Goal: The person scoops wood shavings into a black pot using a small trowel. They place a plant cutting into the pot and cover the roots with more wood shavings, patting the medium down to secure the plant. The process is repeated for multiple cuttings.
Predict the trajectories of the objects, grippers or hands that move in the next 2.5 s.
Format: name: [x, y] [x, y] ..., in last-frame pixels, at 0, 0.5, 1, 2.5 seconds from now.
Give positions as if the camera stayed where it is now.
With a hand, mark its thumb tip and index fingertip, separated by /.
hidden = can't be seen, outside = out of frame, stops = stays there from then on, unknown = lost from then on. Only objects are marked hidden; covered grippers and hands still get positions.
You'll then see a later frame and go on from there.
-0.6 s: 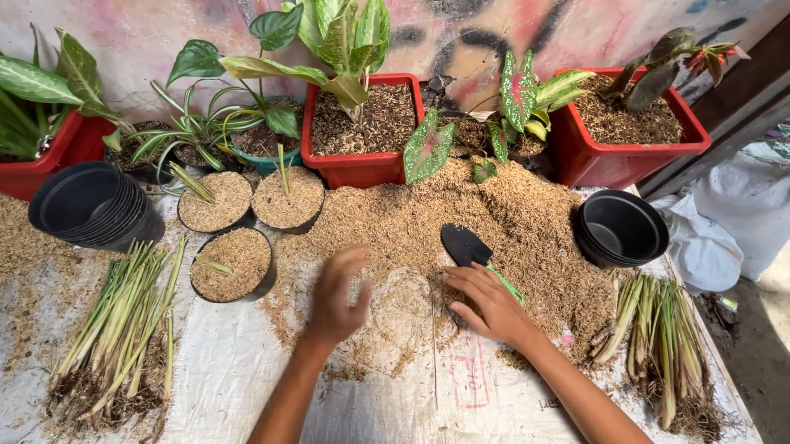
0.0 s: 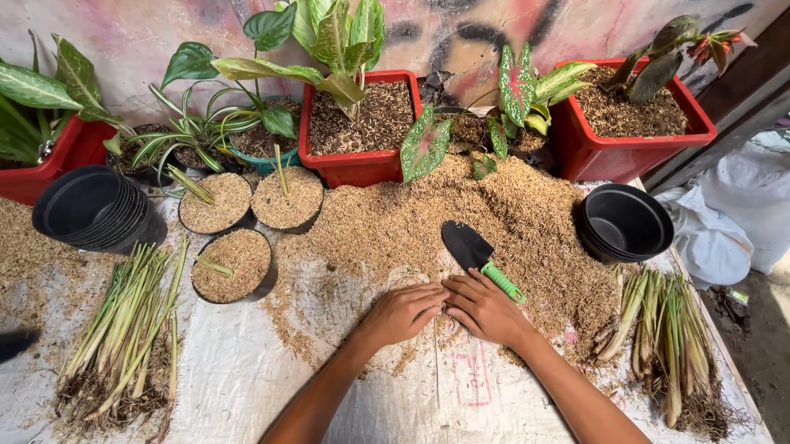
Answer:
right hand: [446, 312]/[446, 300] [447, 311]/[443, 302] [446, 312]/[443, 302] [482, 281]/[485, 265]

